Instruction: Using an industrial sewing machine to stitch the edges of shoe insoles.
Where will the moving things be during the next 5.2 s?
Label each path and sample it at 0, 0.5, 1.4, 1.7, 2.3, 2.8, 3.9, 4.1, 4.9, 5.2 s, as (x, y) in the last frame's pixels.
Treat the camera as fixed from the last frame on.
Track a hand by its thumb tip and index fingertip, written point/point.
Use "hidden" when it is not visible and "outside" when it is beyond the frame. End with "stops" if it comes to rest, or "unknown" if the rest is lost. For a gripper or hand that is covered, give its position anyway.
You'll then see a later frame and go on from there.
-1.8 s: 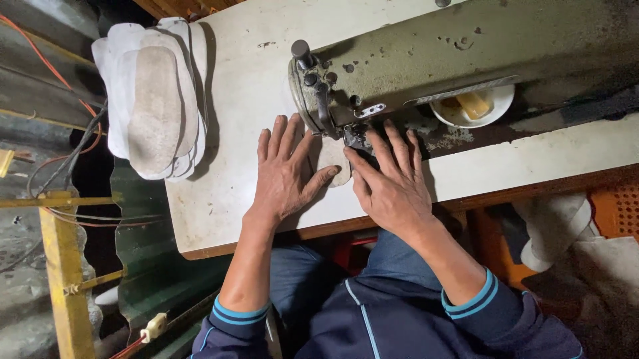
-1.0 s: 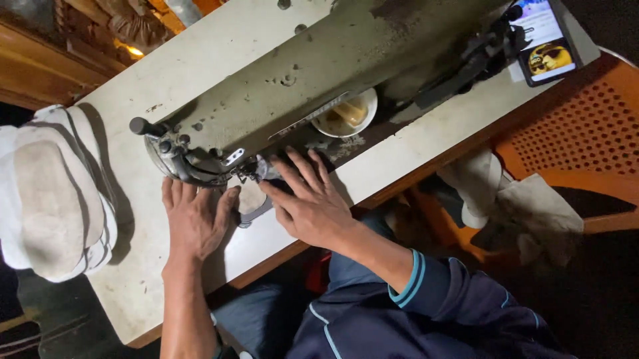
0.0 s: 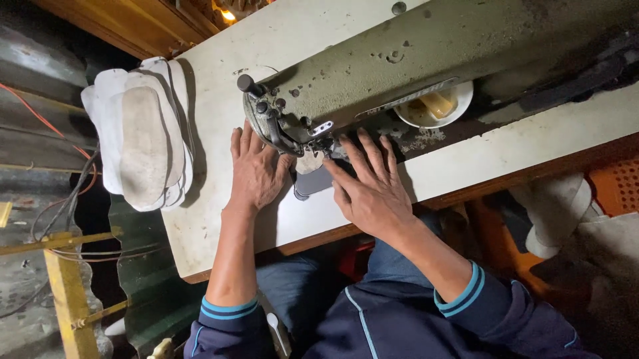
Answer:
beige fabric shoe insole: (283, 120) (278, 118) (271, 187) (299, 202) (325, 199) (323, 193) (313, 179) (314, 177) (311, 167) (310, 160)
left hand: (293, 155)/(285, 130) (292, 159)/(290, 141) (304, 190)/(300, 167) (318, 197)/(311, 174) (331, 211)/(324, 186) (336, 220)/(327, 193) (349, 232)/(324, 192) (348, 230)/(323, 191) (334, 218)/(316, 180) (331, 214)/(313, 176)

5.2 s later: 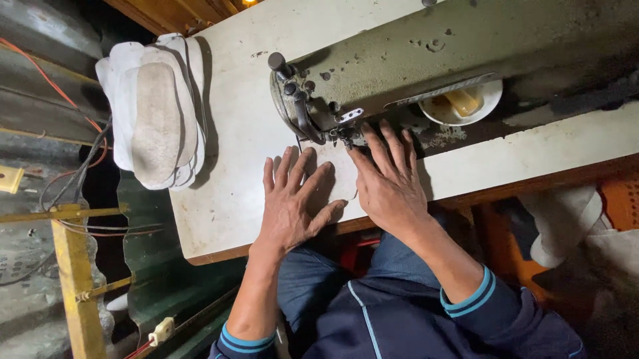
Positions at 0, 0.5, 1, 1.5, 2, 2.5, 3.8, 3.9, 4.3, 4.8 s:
beige fabric shoe insole: (326, 149) (326, 138) (322, 129) (319, 118) (318, 109) (315, 103) (280, 132) (278, 140) (286, 176) (304, 187)
left hand: (343, 205)/(328, 165) (335, 196)/(318, 154) (329, 189)/(312, 147) (321, 181)/(310, 143) (320, 172)/(310, 130) (321, 167)/(307, 125) (324, 178)/(307, 150) (326, 180)/(310, 153) (333, 188)/(324, 164) (336, 200)/(343, 171)
right hand: (359, 168)/(349, 150) (359, 169)/(349, 149) (359, 168)/(350, 150) (360, 169)/(349, 152) (359, 169)/(347, 155) (349, 171)/(345, 153) stops

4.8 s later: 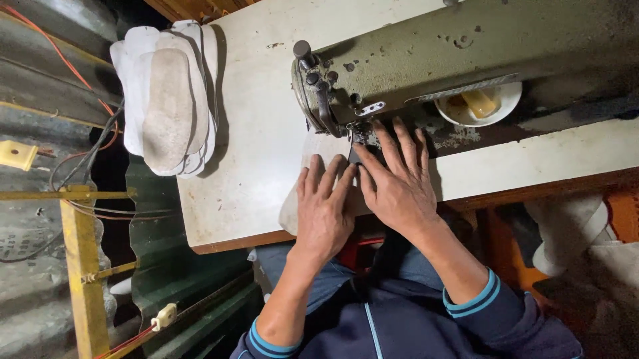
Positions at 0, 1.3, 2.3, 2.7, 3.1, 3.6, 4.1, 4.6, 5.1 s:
beige fabric shoe insole: (315, 182) (333, 169) (332, 153) (331, 149) (329, 143) (328, 137) (327, 130) (327, 124) (326, 117)
left hand: (346, 196)/(354, 167) (354, 244)/(341, 207) (353, 217)/(350, 200) (354, 211)/(347, 193) (351, 205)/(344, 186) (349, 198)/(340, 180) (345, 189)/(334, 172) (338, 183)/(331, 166) (333, 176)/(329, 158)

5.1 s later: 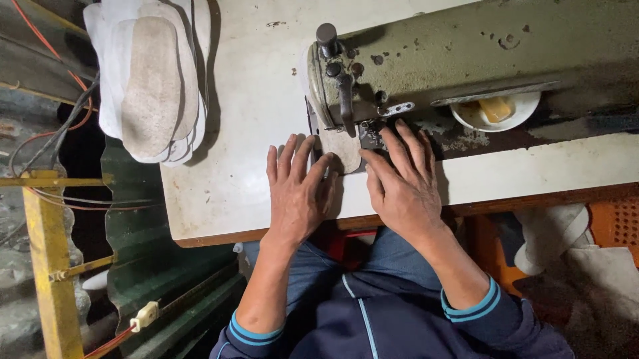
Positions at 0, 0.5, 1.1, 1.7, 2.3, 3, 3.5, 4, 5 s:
beige fabric shoe insole: (332, 111) (333, 98) (330, 85) (316, 79) (308, 149) (350, 175) (350, 169) (347, 157) (348, 130)
left hand: (334, 173)/(332, 155) (334, 167)/(332, 147) (316, 126)/(325, 98) (325, 121)/(323, 91) (328, 171)/(318, 150) (362, 214)/(355, 187) (367, 229)/(357, 200) (375, 220)/(360, 196) (368, 198)/(350, 176)
right hand: (369, 164)/(363, 153) (368, 165)/(364, 150) (370, 165)/(364, 146) (366, 163)/(365, 144) (367, 161)/(369, 149) (372, 160)/(369, 146) (376, 162)/(365, 139) (380, 162)/(368, 142) (382, 160)/(377, 147)

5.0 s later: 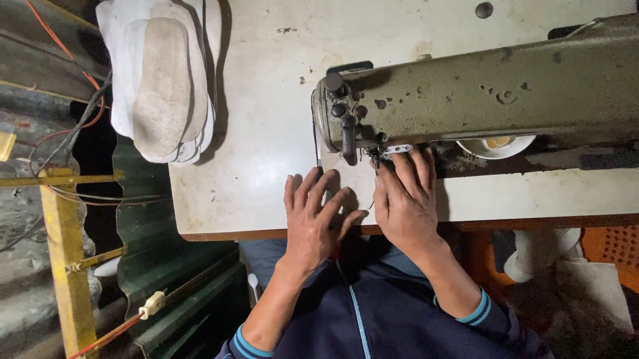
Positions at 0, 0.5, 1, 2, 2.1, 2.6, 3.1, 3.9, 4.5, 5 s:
beige fabric shoe insole: (349, 146) (347, 133) (347, 119) (352, 103) (352, 101) (324, 103) (306, 154) (351, 185) (353, 181) (352, 173)
left hand: (364, 211)/(348, 190) (355, 201)/(343, 183) (348, 192)/(338, 176) (303, 142)/(309, 125) (304, 133)/(311, 114) (305, 151)/(310, 131) (323, 170)/(319, 169) (376, 222)/(373, 203) (370, 242)/(365, 212) (356, 237)/(354, 210)

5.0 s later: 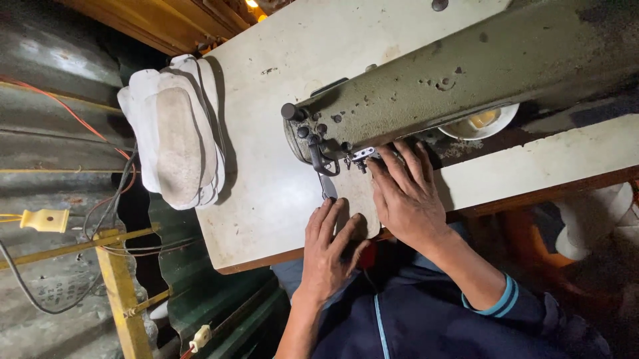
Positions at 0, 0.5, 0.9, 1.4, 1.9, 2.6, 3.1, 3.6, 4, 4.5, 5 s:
beige fabric shoe insole: (348, 181) (346, 173) (343, 167) (343, 159) (340, 150) (337, 142) (336, 134) (335, 127) (334, 120) (330, 114) (313, 116)
left hand: (367, 240)/(358, 215) (364, 232)/(356, 210) (367, 226)/(356, 205) (365, 217)/(354, 196) (360, 211)/(350, 191) (353, 203)/(346, 184) (347, 198)/(342, 179) (343, 192)/(338, 175) (343, 186)/(335, 171) (341, 181)/(321, 151) (343, 177)/(325, 149)
right hand: (375, 182)/(370, 162) (375, 182)/(370, 162) (375, 178)/(368, 163) (372, 179)/(369, 164) (371, 178)/(368, 164) (367, 180)/(368, 164) (364, 180)/(367, 164) (365, 182)/(368, 165) stops

